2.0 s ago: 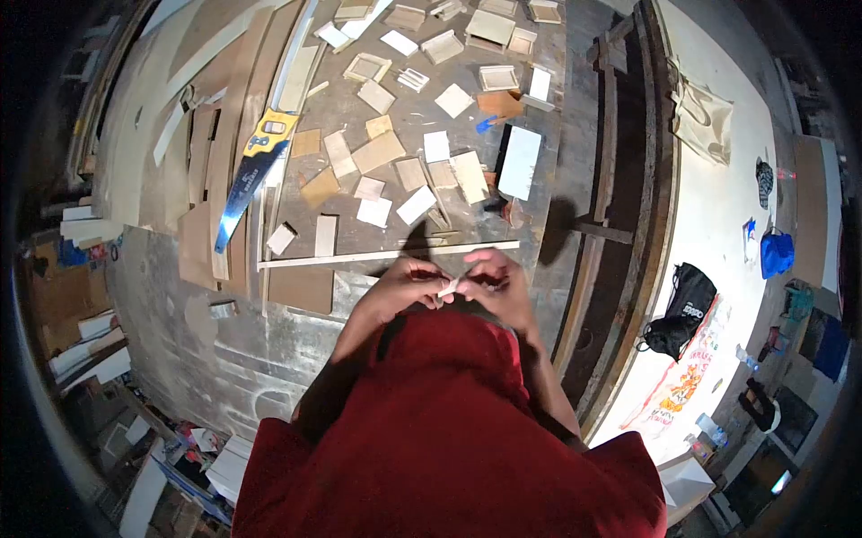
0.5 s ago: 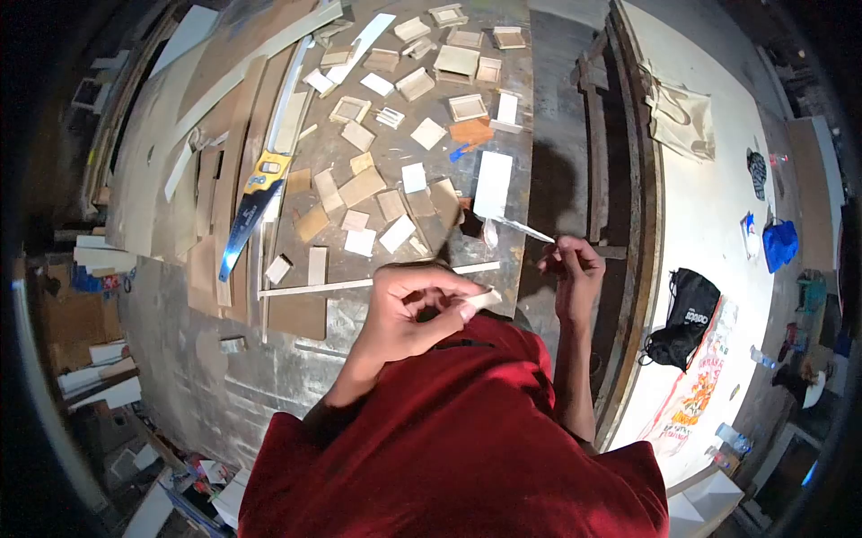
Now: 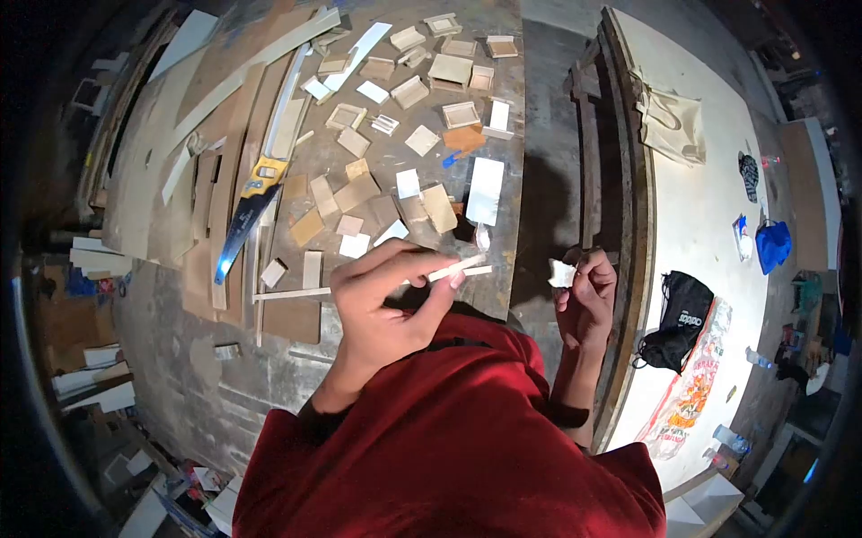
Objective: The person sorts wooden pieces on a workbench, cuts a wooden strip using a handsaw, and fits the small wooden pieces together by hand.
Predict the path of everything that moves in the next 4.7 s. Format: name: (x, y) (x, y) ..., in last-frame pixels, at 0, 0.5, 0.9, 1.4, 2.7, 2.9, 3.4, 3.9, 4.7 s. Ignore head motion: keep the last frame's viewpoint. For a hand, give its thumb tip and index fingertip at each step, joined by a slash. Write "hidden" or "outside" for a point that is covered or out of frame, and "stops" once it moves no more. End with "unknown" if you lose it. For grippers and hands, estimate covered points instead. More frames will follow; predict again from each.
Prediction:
small pale wooden piece: (455, 268) (461, 241) (464, 257) (481, 265) (480, 282) (475, 292) (474, 287) stops
flat wooden spreader stick coated in white glue: (562, 273) (556, 256) (546, 258) (568, 245) (562, 265) (561, 267) (549, 275) (546, 282) (542, 277)
left hand: (450, 275)/(450, 255) (435, 241)/(463, 237) (441, 262)/(467, 264) (460, 271)/(484, 265) (478, 284)/(486, 268) (474, 294)/(481, 285) (460, 267)/(489, 279) (465, 278)/(476, 277) (469, 277)/(476, 276)
right hand: (584, 277)/(582, 269) (582, 258)/(571, 251) (582, 254)/(568, 249) (608, 260)/(576, 247) (595, 276)/(583, 244) (593, 279)/(583, 245) (577, 286)/(572, 255) (572, 298)/(576, 267) (567, 295)/(573, 263)

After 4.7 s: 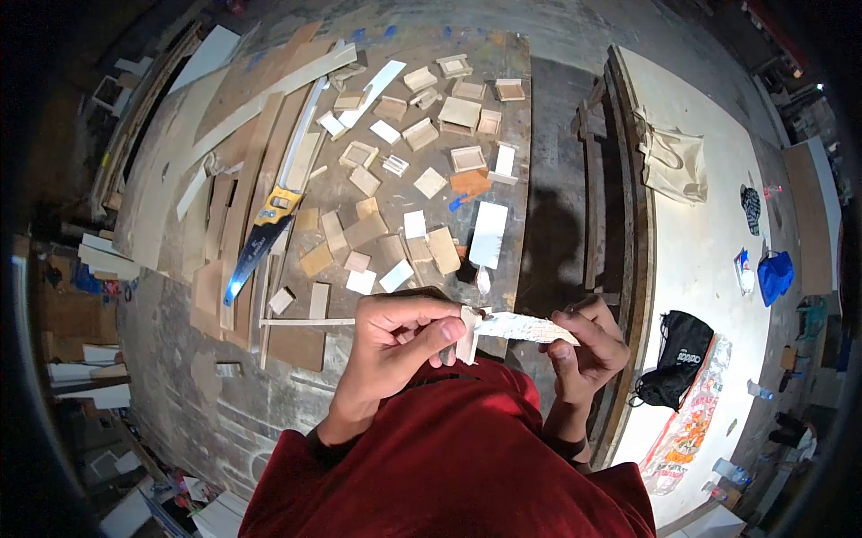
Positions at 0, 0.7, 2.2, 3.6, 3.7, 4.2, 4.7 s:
flat wooden spreader stick coated in white glue: (525, 327) (523, 321) (523, 345) (530, 328) (525, 329) (529, 341) (522, 347)
right hand: (547, 344)/(554, 315) (549, 339)/(558, 314) (551, 357)/(546, 326) (552, 349)/(565, 325) (548, 348)/(562, 328) (558, 344)/(564, 342) (538, 348)/(551, 349)

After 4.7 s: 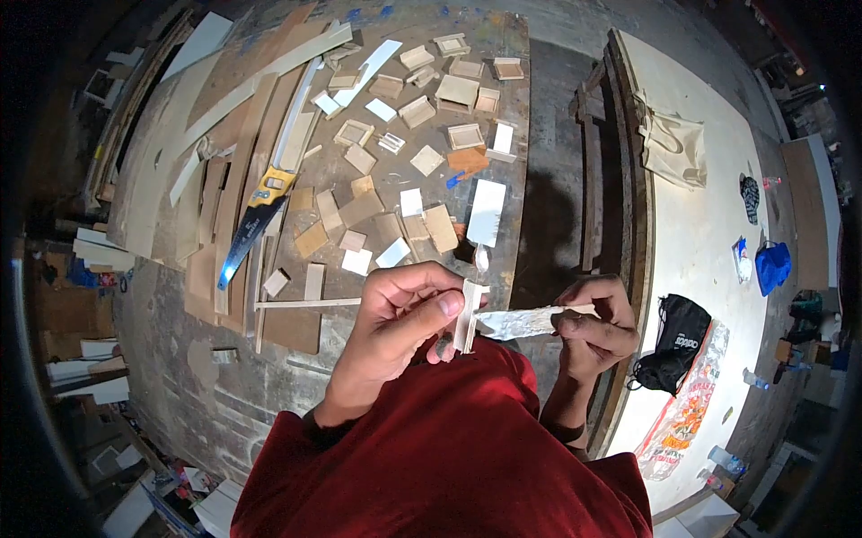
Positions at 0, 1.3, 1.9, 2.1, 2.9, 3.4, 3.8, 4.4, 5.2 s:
small pale wooden piece: (467, 316) (466, 295) (481, 294) (482, 298) (488, 297) (482, 289) (482, 290) (473, 274) (476, 274)
flat wooden spreader stick coated in white glue: (528, 321) (541, 299) (539, 296) (535, 292) (540, 294) (530, 301) (529, 292) (557, 291) (549, 310)
left hand: (453, 295)/(465, 303) (450, 279)/(465, 285) (467, 282)/(475, 277) (469, 285)/(478, 281) (476, 285)/(485, 282) (470, 275)/(479, 276) (472, 279)/(479, 277) (460, 264)/(465, 263) (458, 267)/(458, 257)
right hand: (544, 323)/(559, 323) (562, 322)/(570, 316) (580, 297)/(565, 310) (570, 296)/(557, 306) (569, 298)/(562, 305) (559, 296)/(553, 301) (557, 293)/(551, 299) (569, 316)/(575, 288) (552, 332)/(566, 299)

